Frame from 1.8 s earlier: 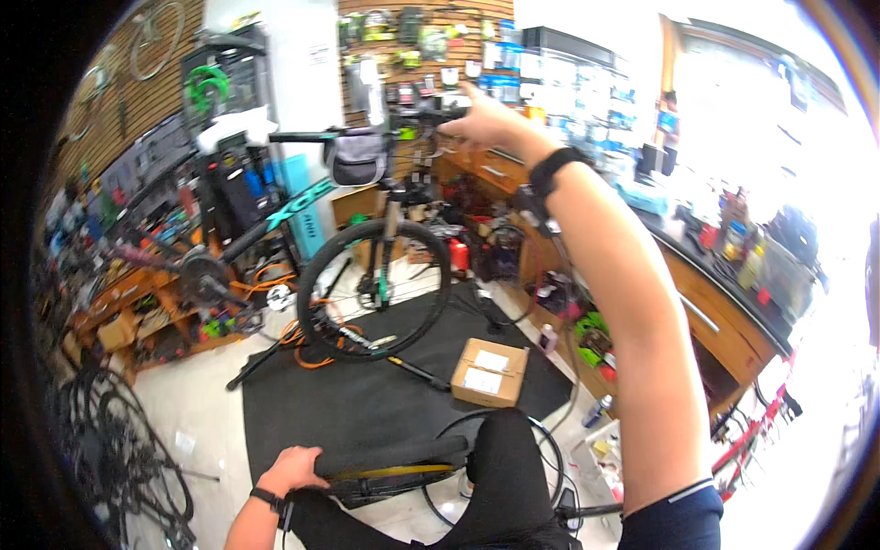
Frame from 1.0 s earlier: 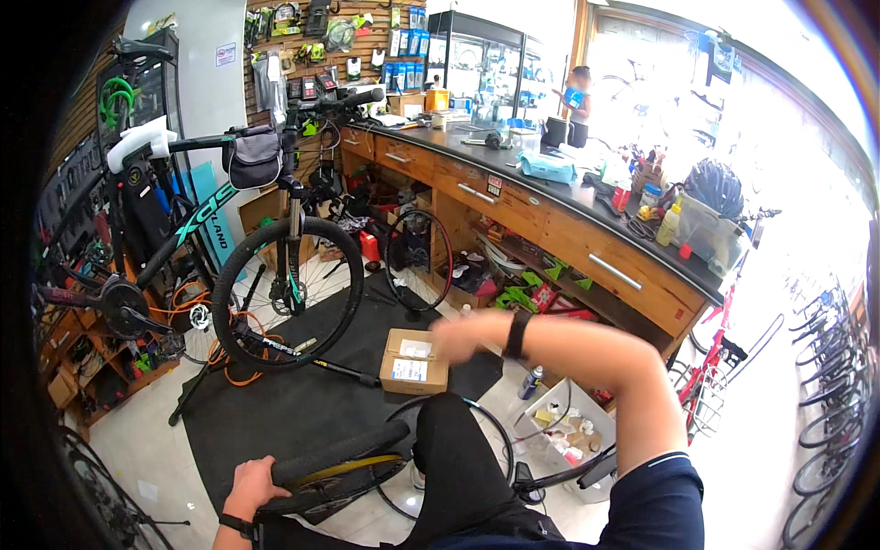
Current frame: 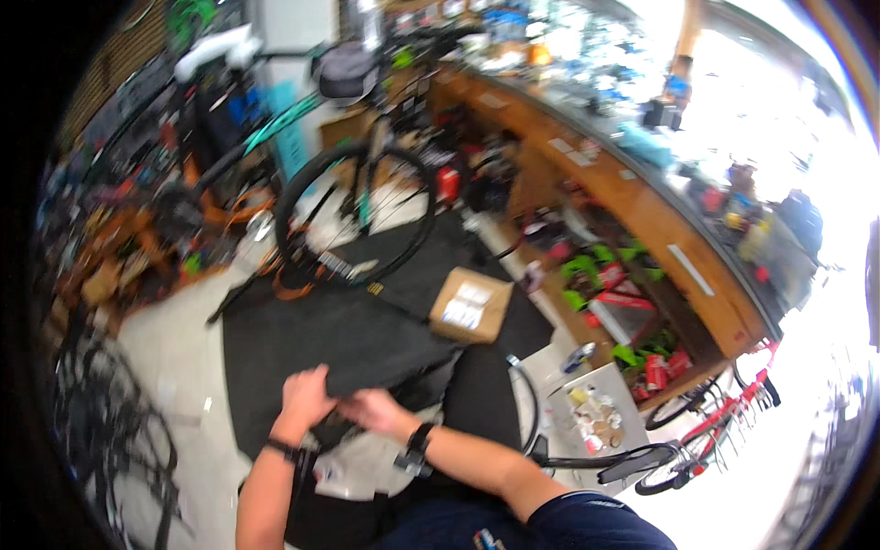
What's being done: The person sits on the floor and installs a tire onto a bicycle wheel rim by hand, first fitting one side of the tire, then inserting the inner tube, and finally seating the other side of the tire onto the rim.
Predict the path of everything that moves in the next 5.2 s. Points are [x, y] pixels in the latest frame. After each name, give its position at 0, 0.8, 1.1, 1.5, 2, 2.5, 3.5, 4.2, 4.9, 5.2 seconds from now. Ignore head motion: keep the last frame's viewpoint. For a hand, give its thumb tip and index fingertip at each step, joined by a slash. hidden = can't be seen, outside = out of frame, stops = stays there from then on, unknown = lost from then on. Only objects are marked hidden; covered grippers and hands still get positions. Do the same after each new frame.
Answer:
black knobby bicycle tire: [371, 392] [296, 397] [301, 410] [299, 413] [315, 401] [311, 410] [312, 417] [313, 416] [321, 412] [318, 420]
bicycle wheel with yellow rim tape: [378, 401] [362, 392] [367, 386] [390, 386] [409, 389] stops
left hand: [338, 398]/[326, 374] [277, 406]/[259, 407] [301, 412]/[287, 419] [278, 396]/[280, 406] [294, 378]/[301, 386] [294, 393]/[307, 399] [317, 422]/[311, 426] [318, 433]/[316, 428] [326, 417]/[290, 404] [322, 420]/[290, 409]
right hand: [342, 406]/[334, 398] [345, 354]/[344, 353] [352, 352]/[346, 348] [393, 354]/[394, 338] [427, 357]/[445, 358] [363, 372]/[365, 354] [332, 417]/[333, 422] [323, 427]/[327, 426] [338, 429]/[342, 435] [341, 448]/[348, 450]

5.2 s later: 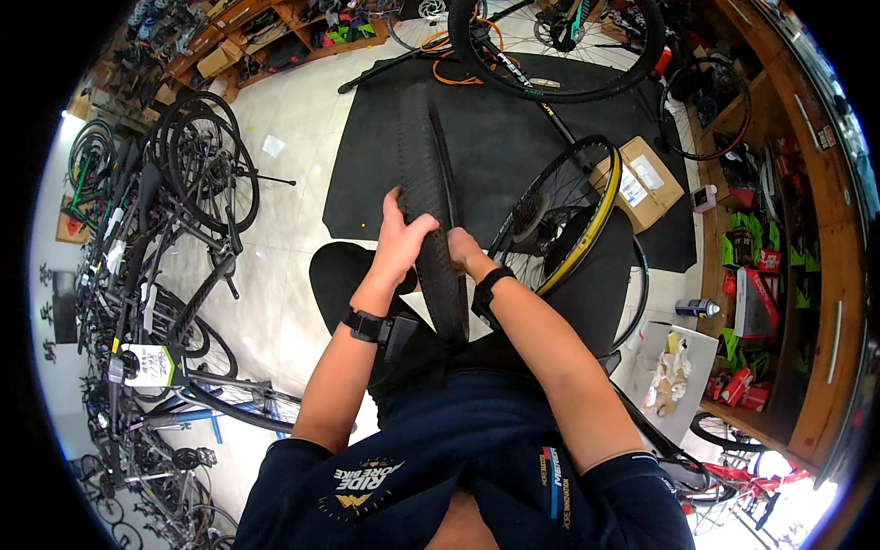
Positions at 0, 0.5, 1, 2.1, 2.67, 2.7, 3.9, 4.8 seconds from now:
black knobby bicycle tire: [432, 213] [416, 217] [416, 219] [433, 198] [391, 195] [383, 193] [417, 206] [446, 204]
dark gray inner tube: hidden [460, 225] [450, 179] [441, 198] [434, 206] [431, 206] [491, 175] [715, 152]
left hand: [438, 215]/[405, 188] [414, 202]/[370, 181] [415, 182]/[373, 164] [444, 180]/[407, 152] [390, 118]/[359, 103] [379, 112]/[350, 98] [400, 161]/[372, 133] [460, 183]/[431, 154]
right hand: [437, 251]/[443, 256] [480, 242]/[482, 245] [451, 200]/[459, 191] [416, 262]/[430, 274] [426, 262]/[440, 259] [424, 265]/[438, 261] [409, 204]/[392, 184] unknown

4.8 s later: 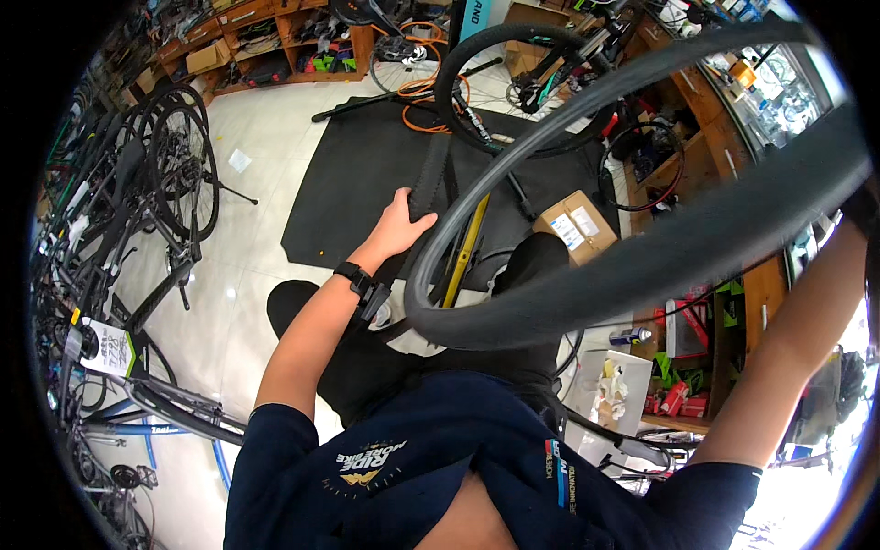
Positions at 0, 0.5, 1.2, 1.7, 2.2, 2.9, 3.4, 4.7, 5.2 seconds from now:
black knobby bicycle tire: [419, 234] [423, 237] [435, 234] [436, 230] [427, 235] [396, 232] [382, 230] [391, 231] [401, 226]
bicycle wheel with yellow rim tape: [463, 247] [463, 247] [463, 247] [463, 247] [460, 247] [495, 249] [510, 253] [473, 239] [457, 234]
dark gray inner tube: [639, 192] [701, 198] [628, 293] [612, 294] stops
left hand: [435, 215]/[409, 190] [448, 235]/[417, 189] [444, 235]/[411, 188] [443, 231]/[409, 186] [447, 227]/[419, 182] [408, 197]/[375, 176] [374, 207]/[350, 188] [368, 208]/[341, 193] [384, 209]/[359, 192]
right hand: [799, 118]/[791, 112] [778, 225]/[773, 229] [638, 334]/[634, 339] [610, 298]/[607, 302] [445, 217]/[453, 230] [531, 211]/[530, 222] [568, 216]/[562, 222] [484, 185]/[492, 198] [446, 193]/[449, 204]

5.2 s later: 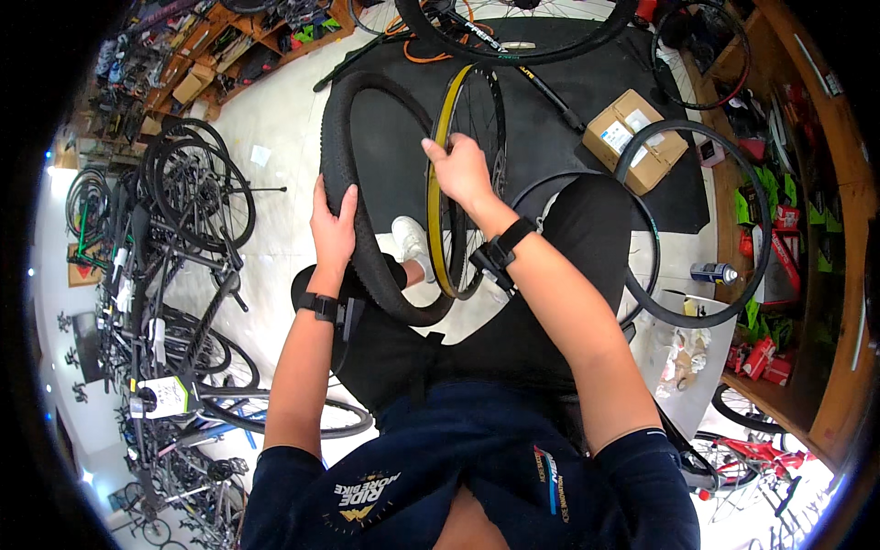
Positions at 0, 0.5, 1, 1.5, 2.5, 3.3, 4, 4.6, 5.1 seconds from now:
black knobby bicycle tire: [385, 197] [409, 190] [409, 194] [424, 187] [398, 184] [395, 185] [390, 193] stops
bicycle wheel with yellow rim tape: [466, 181] [460, 182] [455, 187] [469, 183] [493, 167] [488, 170] [443, 181] [413, 179] [414, 182]
left hand: [352, 188]/[327, 176] [399, 199]/[389, 185] [394, 192]/[396, 187] [420, 180]/[420, 181] [352, 165]/[348, 173] [356, 168]/[334, 169] [353, 189]/[337, 180] [352, 195]/[334, 186] [367, 188]/[351, 178]
right hand: [425, 143]/[440, 151] [403, 169]/[418, 169] [441, 165]/[439, 172] [442, 174]/[446, 174] [498, 127]/[494, 136] [485, 128]/[486, 138] [410, 151]/[418, 156] [375, 165]/[386, 165] [383, 160]/[392, 160]

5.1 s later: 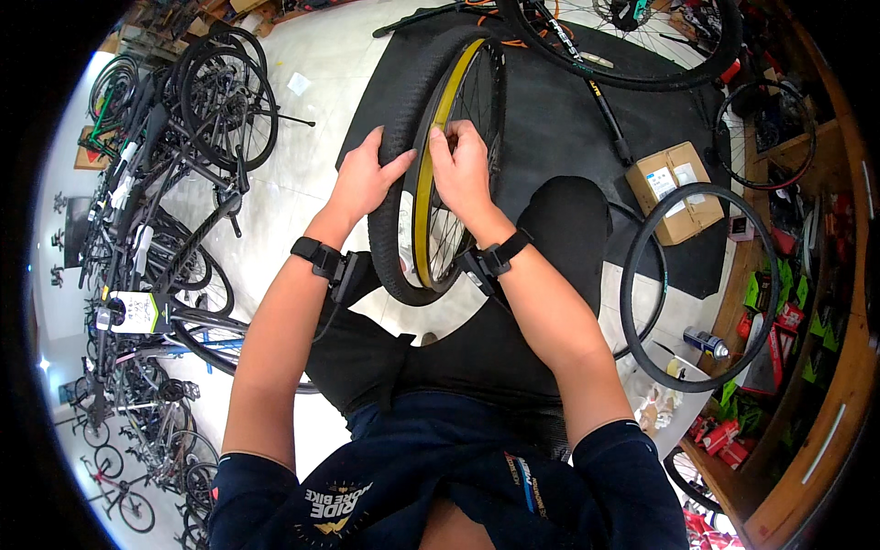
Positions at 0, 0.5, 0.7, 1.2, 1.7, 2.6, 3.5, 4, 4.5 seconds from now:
black knobby bicycle tire: [426, 165] [433, 166] [432, 169] [425, 181] [423, 180] [471, 163] [465, 173] [457, 175] [454, 174]
bicycle wheel with yellow rim tape: [458, 164] [461, 167] [461, 169] [458, 176] [467, 173] [489, 168] [483, 178] [470, 180] [470, 181]
left hand: [406, 154]/[392, 138] [417, 155]/[398, 135] [418, 153]/[397, 135] [429, 153]/[403, 129] [439, 153]/[404, 128] [429, 145]/[401, 124] [447, 146]/[430, 135] [438, 137]/[407, 121] [440, 138]/[405, 124]
right hand: [434, 131]/[442, 134] [435, 130]/[445, 135] [439, 127]/[450, 132] [442, 119]/[453, 126] [465, 120]/[473, 128] [451, 135]/[461, 142] [451, 133]/[464, 140] [420, 161]/[431, 155] [421, 163]/[429, 165]

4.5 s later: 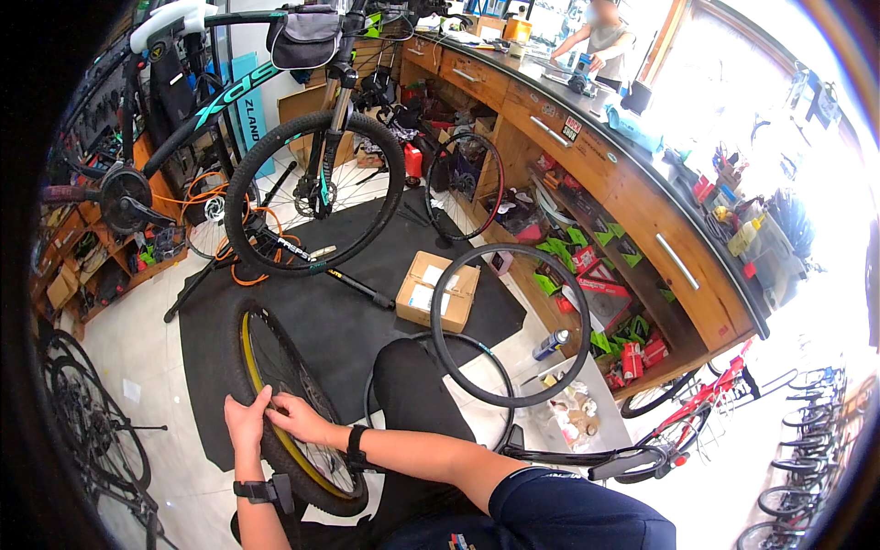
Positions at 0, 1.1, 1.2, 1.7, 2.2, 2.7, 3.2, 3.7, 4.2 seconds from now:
right hand: [267, 412]/[273, 411] [271, 414]/[278, 415] [271, 414]/[277, 414] [270, 414]/[275, 412] [265, 421]/[275, 419] [265, 422]/[276, 421] [269, 422]/[279, 421] [269, 432]/[279, 430] [267, 432]/[275, 431]

